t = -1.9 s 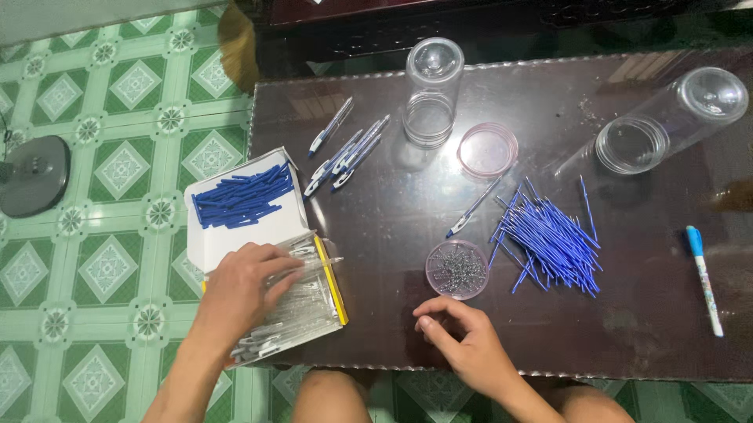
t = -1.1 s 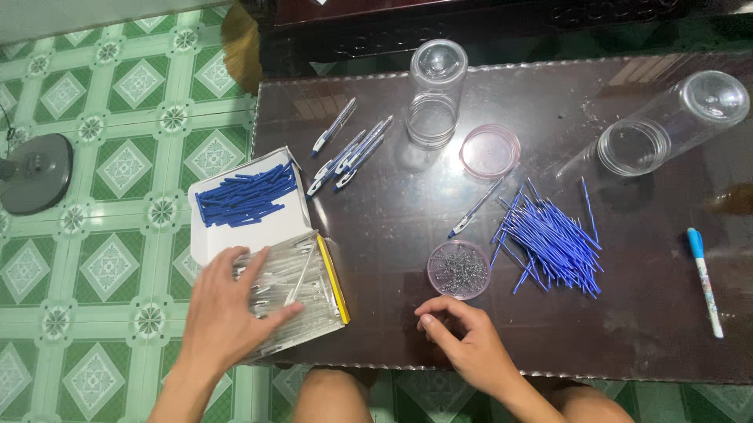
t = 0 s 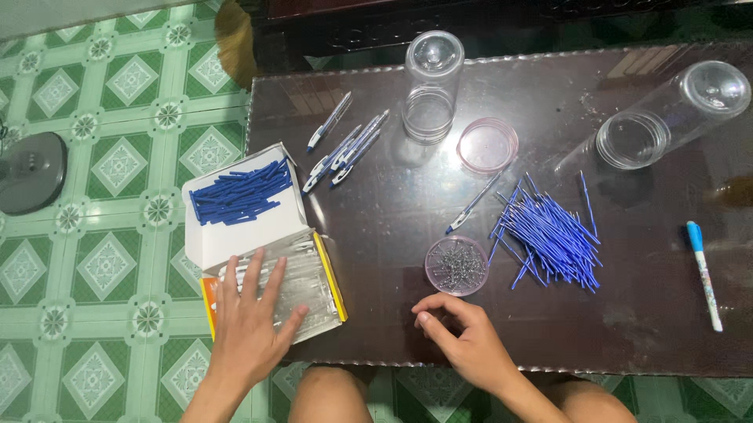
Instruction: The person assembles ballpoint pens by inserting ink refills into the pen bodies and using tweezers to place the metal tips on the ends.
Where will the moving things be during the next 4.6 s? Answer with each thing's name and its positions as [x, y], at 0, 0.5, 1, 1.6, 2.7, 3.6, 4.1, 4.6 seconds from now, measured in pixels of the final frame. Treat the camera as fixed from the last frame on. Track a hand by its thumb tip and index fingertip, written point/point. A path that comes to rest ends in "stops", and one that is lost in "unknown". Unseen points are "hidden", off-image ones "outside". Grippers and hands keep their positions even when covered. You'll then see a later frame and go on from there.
clear ballpoint pen with white clip: hidden hidden [360, 203] [433, 242] [416, 234] [392, 233] [431, 257] [431, 238]
blue ink refill: hidden hidden hidden hidden [449, 256] [517, 261] [578, 254] [563, 251]
left hand: [303, 307]/[283, 259] [338, 197]/[333, 180] [386, 211]/[389, 197] [448, 250]/[454, 239] [429, 236]/[428, 237] [408, 233]/[410, 237] [465, 258]/[449, 262] [444, 257]/[432, 252]
right hand: [423, 317]/[414, 315] [420, 319]/[413, 316] [435, 311]/[428, 305] [478, 268]/[472, 289] [466, 275]/[465, 269] [528, 273]/[525, 270] [579, 257]/[583, 256] [572, 247]/[575, 248]

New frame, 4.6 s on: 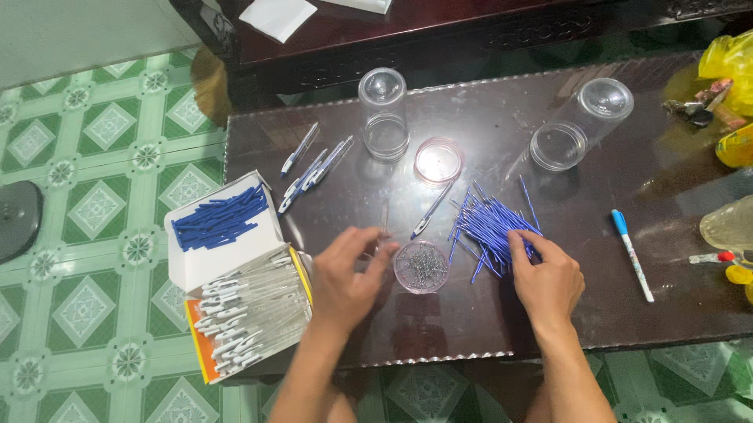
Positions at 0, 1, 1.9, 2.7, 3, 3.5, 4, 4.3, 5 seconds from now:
clear ballpoint pen with white clip: [385, 229] [250, 265] hidden hidden hidden hidden hidden hidden hidden
clear ballpoint pen with white clip: hidden hidden hidden [336, 194] [358, 214] [381, 247] stops
left hand: [396, 244]/[388, 242] [271, 287]/[268, 267] [247, 220]/[241, 208] [325, 203]/[323, 202] [374, 237]/[369, 230] [396, 252]/[396, 244] [397, 252]/[397, 254] stops
right hand: [514, 234]/[518, 236] [448, 268]/[443, 266] [374, 314]/[375, 322] [374, 316]/[374, 323] [393, 292]/[386, 285] [417, 267]/[419, 287] [417, 271]/[414, 292] [419, 274]/[419, 295] [419, 274]/[419, 295]

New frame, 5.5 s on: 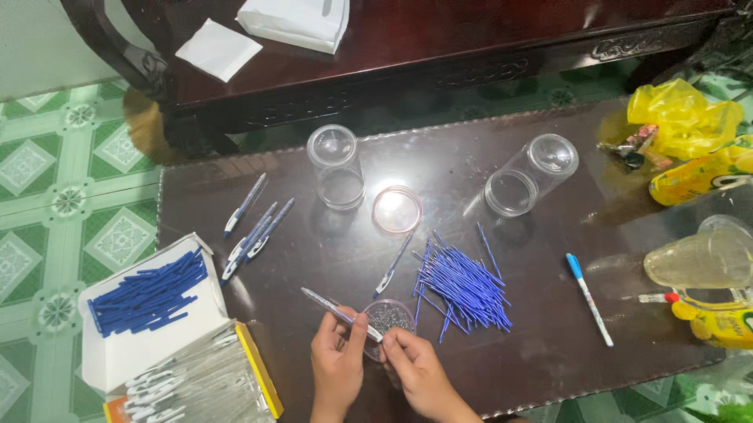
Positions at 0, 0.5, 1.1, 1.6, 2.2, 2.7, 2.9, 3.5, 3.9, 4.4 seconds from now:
clear ballpoint pen with white clip: [344, 315] [345, 313] [346, 312] [347, 311] [348, 309] [326, 307] [348, 317] [319, 313] [381, 331] [251, 313]
blue ink refill: hidden hidden hidden hidden hidden [371, 329] [380, 329] [416, 327] [474, 287] hidden
left hand: [363, 317]/[361, 326] [363, 316]/[362, 322] [365, 315]/[364, 322] [366, 315]/[365, 322] [367, 312]/[366, 321] [346, 308]/[347, 310] [369, 321]/[375, 323] [346, 312]/[348, 312] [400, 320]/[400, 315] [253, 332]/[244, 318]
right hand: [385, 337]/[387, 361] [385, 338]/[386, 361] [385, 337]/[387, 361] [386, 336]/[387, 361] [385, 343]/[385, 346] [395, 347]/[395, 345] [397, 342]/[397, 339] [437, 334]/[432, 331] [480, 297]/[478, 291] [447, 334]/[433, 334]

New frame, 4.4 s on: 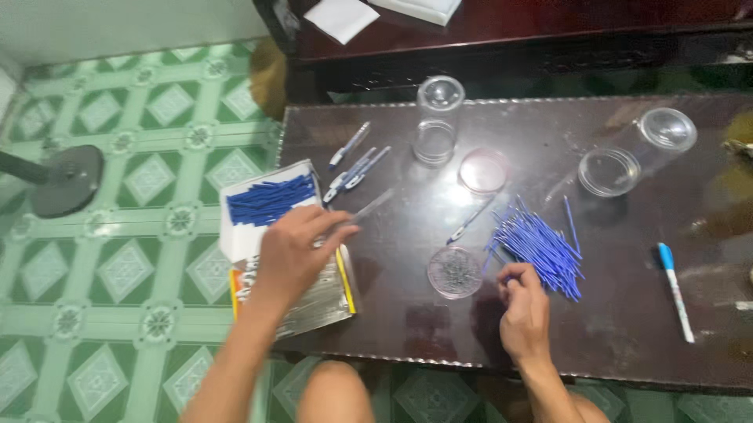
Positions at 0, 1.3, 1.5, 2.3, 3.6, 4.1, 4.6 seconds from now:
clear ballpoint pen with white clip: hidden hidden [358, 165] [427, 240] [415, 245] [407, 238] [441, 266]
blue ink refill: hidden hidden hidden hidden [441, 265] [478, 288] [512, 299]
left hand: [355, 230]/[349, 220] [350, 190]/[344, 176] [365, 190]/[358, 185] [451, 266]/[449, 258] [427, 246]/[427, 248] [418, 238]/[419, 242] [464, 259]/[457, 261]
right hand: [514, 284]/[499, 282] [389, 316]/[384, 324] [395, 311]/[388, 320] [457, 273]/[449, 287] [451, 281]/[457, 276] [491, 297]/[485, 299] [519, 308]/[514, 312]

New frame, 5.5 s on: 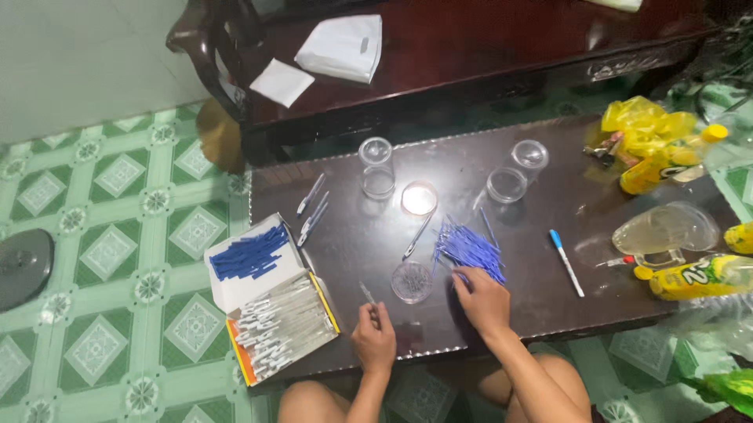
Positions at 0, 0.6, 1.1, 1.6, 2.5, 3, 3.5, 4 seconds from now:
clear ballpoint pen with white clip: [372, 304] [375, 302] [363, 324] [269, 327] hidden hidden hidden hidden
clear ballpoint pen with white clip: hidden hidden hidden hidden hidden [310, 216] [384, 283] [399, 324]
left hand: [381, 306]/[377, 312] [382, 300]/[379, 305] [377, 316]/[372, 310] [284, 335]/[282, 318] [267, 281]/[267, 279] [308, 229]/[305, 229] [391, 278]/[381, 270] [406, 326]/[409, 326]
right hand: [456, 277]/[455, 271] [419, 278]/[419, 275] [454, 306]/[445, 309] [448, 310]/[440, 316] [459, 313]/[456, 306] [454, 316]/[454, 314] [440, 313]/[443, 313] [426, 349]/[423, 367]

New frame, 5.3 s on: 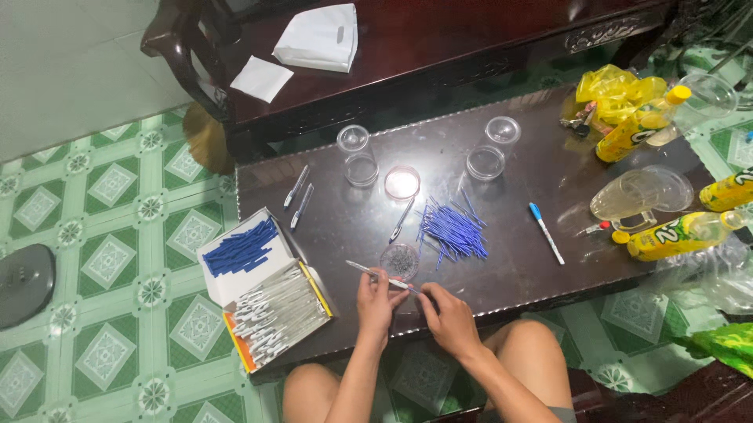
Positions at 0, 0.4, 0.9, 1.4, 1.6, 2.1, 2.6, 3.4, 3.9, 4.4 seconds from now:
clear ballpoint pen with white clip: [379, 275] [395, 266] [390, 264] [334, 257] [269, 304] hidden hidden hidden hidden hidden
clear ballpoint pen with white clip: [301, 206] [301, 206] [301, 206] [301, 206] [301, 206] [301, 206] [301, 206] [351, 242] [379, 310] [365, 298]
blue ink refill: [402, 286] [428, 288] [482, 273] hidden hidden hidden hidden hidden hidden hidden
left hand: [383, 272]/[387, 275] [400, 262]/[401, 267] [395, 255]/[395, 256] [345, 258]/[345, 247] [285, 307]/[281, 301] [281, 322]/[272, 311] [255, 293]/[252, 290] [357, 250]/[354, 247] [392, 316]/[394, 313] [373, 296]/[373, 299]
right hand: [420, 297]/[419, 294] [433, 298]/[436, 290] [479, 279]/[479, 276] [464, 305]/[454, 306] [448, 309]/[447, 313] [361, 307]/[361, 305] [321, 278]/[320, 276] [392, 312]/[391, 313] [407, 327]/[405, 342] [403, 321]/[405, 328]

